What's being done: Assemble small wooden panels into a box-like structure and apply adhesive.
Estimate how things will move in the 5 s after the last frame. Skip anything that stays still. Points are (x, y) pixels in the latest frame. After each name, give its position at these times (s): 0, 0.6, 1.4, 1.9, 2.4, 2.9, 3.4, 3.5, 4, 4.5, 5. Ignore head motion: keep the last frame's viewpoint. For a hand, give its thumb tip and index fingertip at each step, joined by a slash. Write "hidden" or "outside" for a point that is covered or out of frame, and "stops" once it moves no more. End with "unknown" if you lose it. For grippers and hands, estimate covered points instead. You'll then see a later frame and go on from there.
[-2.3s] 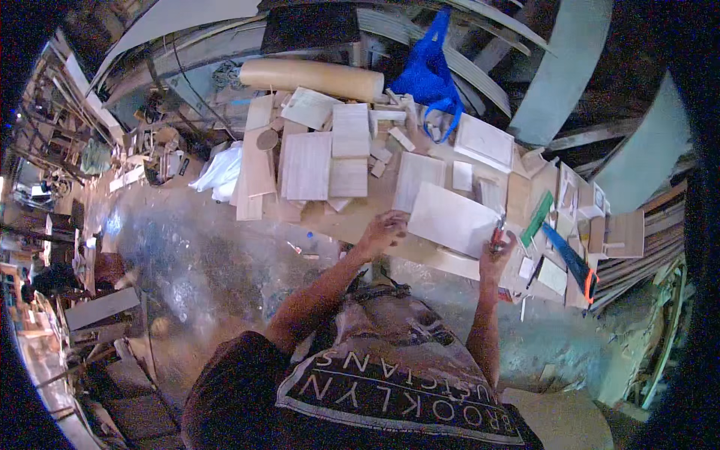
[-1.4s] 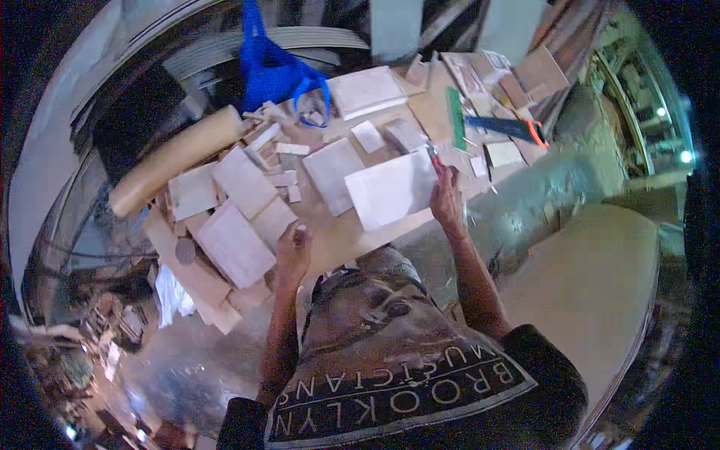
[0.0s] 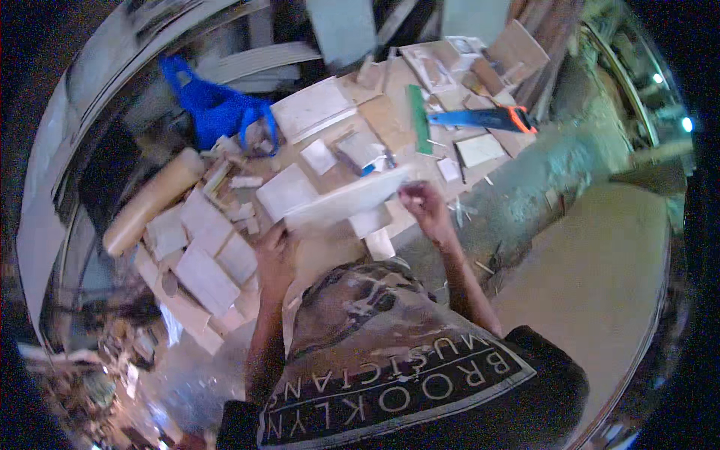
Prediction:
large rectangular pale wooden panel: (347, 200) (263, 213) (290, 203) stops
small pale wooden panel: (380, 244) (375, 242) (394, 238) (414, 218) (412, 182) (422, 176) (416, 181) (411, 182) (407, 161) (441, 143) (405, 133)
left hand: (296, 233)/(293, 224) (247, 253)/(237, 246) (279, 230)/(277, 227) (370, 228)/(358, 206) (391, 182)/(385, 167) (406, 181)/(408, 162) (411, 183)/(410, 166) (406, 183)/(405, 166) (404, 163)/(403, 154) (414, 184)/(410, 184) (351, 157)/(325, 157)
right hand: (406, 201)/(409, 191) (385, 238)/(387, 233) (408, 241)/(407, 236) (434, 217)/(423, 214) (430, 205)/(427, 193) (434, 207)/(436, 195) (462, 213)/(460, 202) (460, 210)/(457, 198) (417, 163)/(410, 153) (447, 143)/(433, 142) (410, 141)/(401, 126)

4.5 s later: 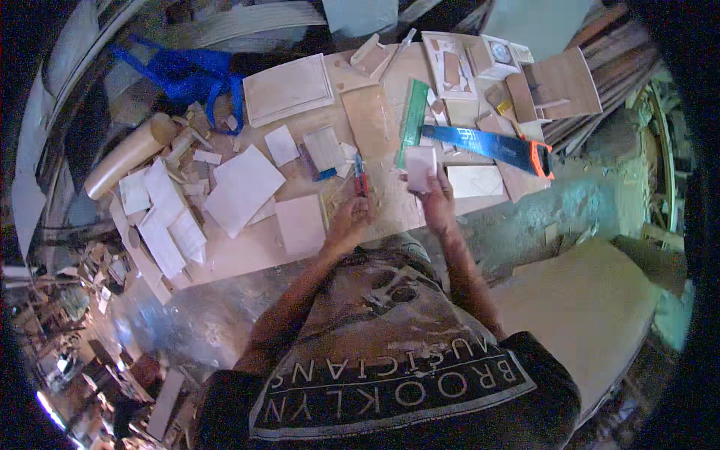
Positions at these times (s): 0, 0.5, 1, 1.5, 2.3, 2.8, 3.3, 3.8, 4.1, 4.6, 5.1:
small pale wooden panel: (421, 169) (385, 141) (386, 116) (386, 116) (386, 116) (382, 117) (341, 129) stops
dark sandpaper-covered block: (324, 151) (320, 143) (353, 132) (362, 143) (322, 139) (323, 141) (331, 135) stops
left hand: (372, 206)/(372, 201) (323, 148)/(291, 144) (347, 132)/(346, 139) (343, 139)/(353, 138) (345, 168)/(332, 162) (337, 153)/(311, 143) (327, 145)/(321, 125) stops
right hand: (427, 172)/(414, 162) (388, 152)/(384, 130) (367, 131)/(366, 108) (369, 141)/(370, 130) (335, 158)/(325, 151) (387, 131)/(383, 112) (363, 144)/(343, 131) (358, 144)/(344, 136) stops

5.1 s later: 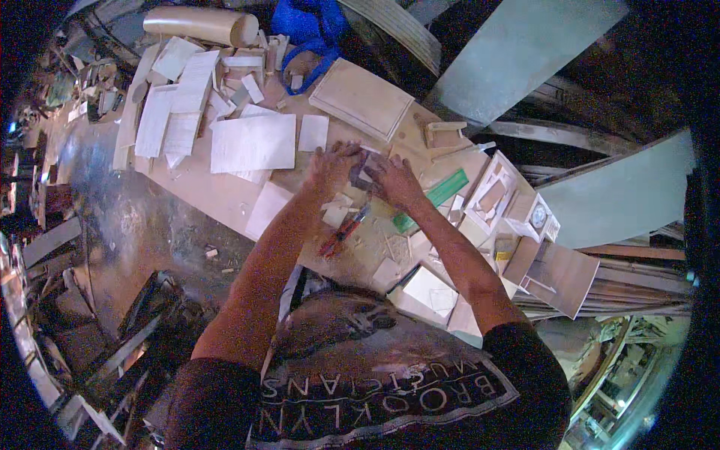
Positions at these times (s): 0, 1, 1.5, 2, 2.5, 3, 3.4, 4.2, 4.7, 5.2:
small pale wooden panel: (371, 169) (375, 171) (377, 175) (375, 173) (376, 173) (374, 171) (421, 165) (463, 216) (428, 191) (373, 169)
dark sandpaper-covered block: (359, 168) (361, 168) (364, 167) (362, 168) (362, 168) (361, 168) (363, 167) (361, 165) (373, 171) (359, 161)
left hand: (348, 173)/(362, 155) (346, 170)/(360, 154) (344, 171)/(360, 154) (345, 172)/(361, 154) (347, 176)/(356, 145) (344, 177)/(356, 142) (345, 173)/(359, 148) (349, 176)/(362, 149) (383, 186)/(379, 153) (350, 184)/(352, 159)
right hand: (371, 189)/(367, 170) (376, 189)/(374, 173) (373, 192)/(371, 177) (372, 191)/(369, 172) (376, 190)/(370, 167) (367, 184)/(363, 167) (427, 171)/(412, 152) (475, 222)/(447, 178) (411, 194)/(412, 168) (375, 189)/(368, 173)

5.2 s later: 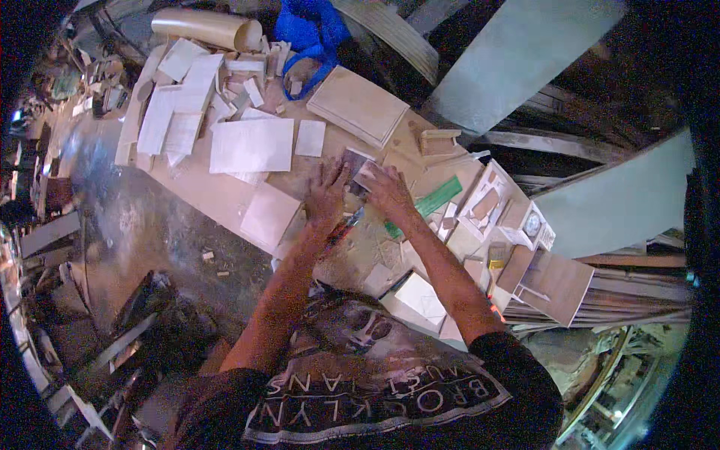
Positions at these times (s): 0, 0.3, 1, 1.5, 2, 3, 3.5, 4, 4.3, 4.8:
small pale wooden panel: (367, 174) (367, 176) (365, 173) (367, 176) (374, 181) (413, 192) (376, 199) (367, 178) (365, 177) (362, 181)
left hand: (344, 190)/(347, 165) (344, 191)/(351, 166) (348, 199)/(348, 166) (342, 189)/(349, 161) (349, 202)/(348, 164) (360, 178)/(355, 160) (357, 215)/(368, 201) (342, 179)/(356, 162) (346, 176)/(358, 159) (342, 180)/(355, 159)
right hand: (369, 195)/(363, 179) (371, 194)/(361, 180) (368, 192)/(358, 177) (365, 190)/(356, 178) (367, 192)/(358, 180) (437, 185)/(425, 168) (392, 205)/(388, 188) (373, 200)/(369, 179) (368, 195)/(370, 175) (367, 200)/(366, 182)

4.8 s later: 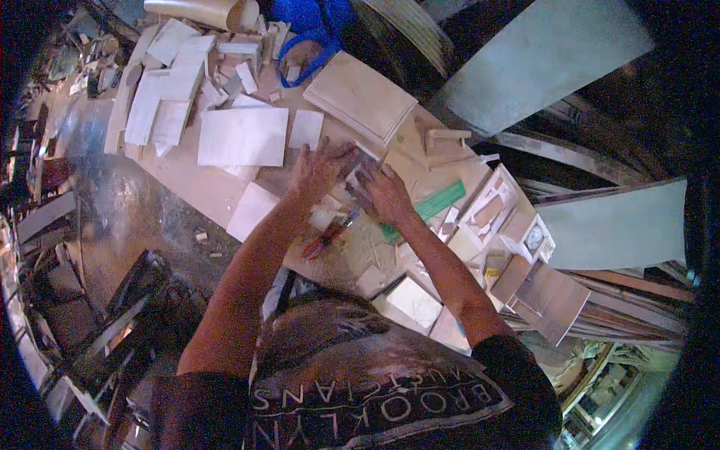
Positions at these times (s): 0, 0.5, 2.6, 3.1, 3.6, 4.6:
small pale wooden panel: (360, 178) (361, 179) (428, 181) (418, 189) (416, 200) (366, 178)
dark sandpaper-covered block: (357, 163) (353, 165) (360, 168) (366, 183) (366, 183) (351, 162)
left hand: (338, 175)/(354, 153) (338, 173)/(353, 150) (349, 172)/(362, 154) (364, 186)/(372, 157) (388, 206)/(410, 183) (333, 168)/(348, 153)
right hand: (364, 198)/(364, 179) (362, 196)/(361, 177) (448, 182)/(426, 165) (450, 194)/(428, 180) (435, 205)/(417, 196) (364, 197)/(370, 168)

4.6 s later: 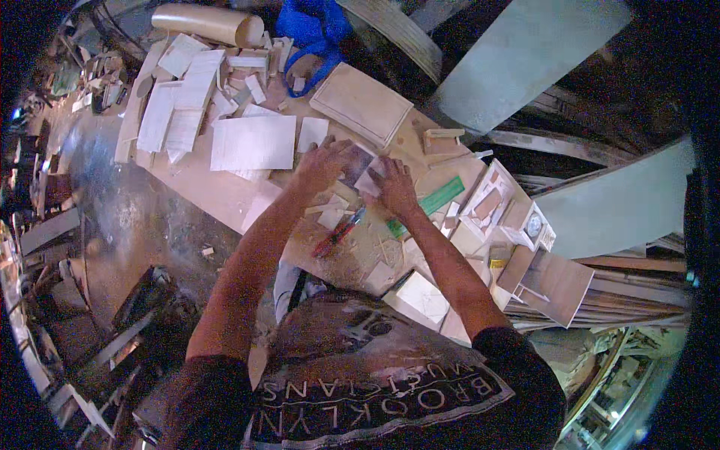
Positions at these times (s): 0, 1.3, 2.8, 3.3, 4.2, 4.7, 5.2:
right hand: (369, 197)/(373, 170) (361, 199)/(363, 171) (362, 198)/(360, 175) (360, 199)/(358, 174) (360, 190)/(359, 168) stops

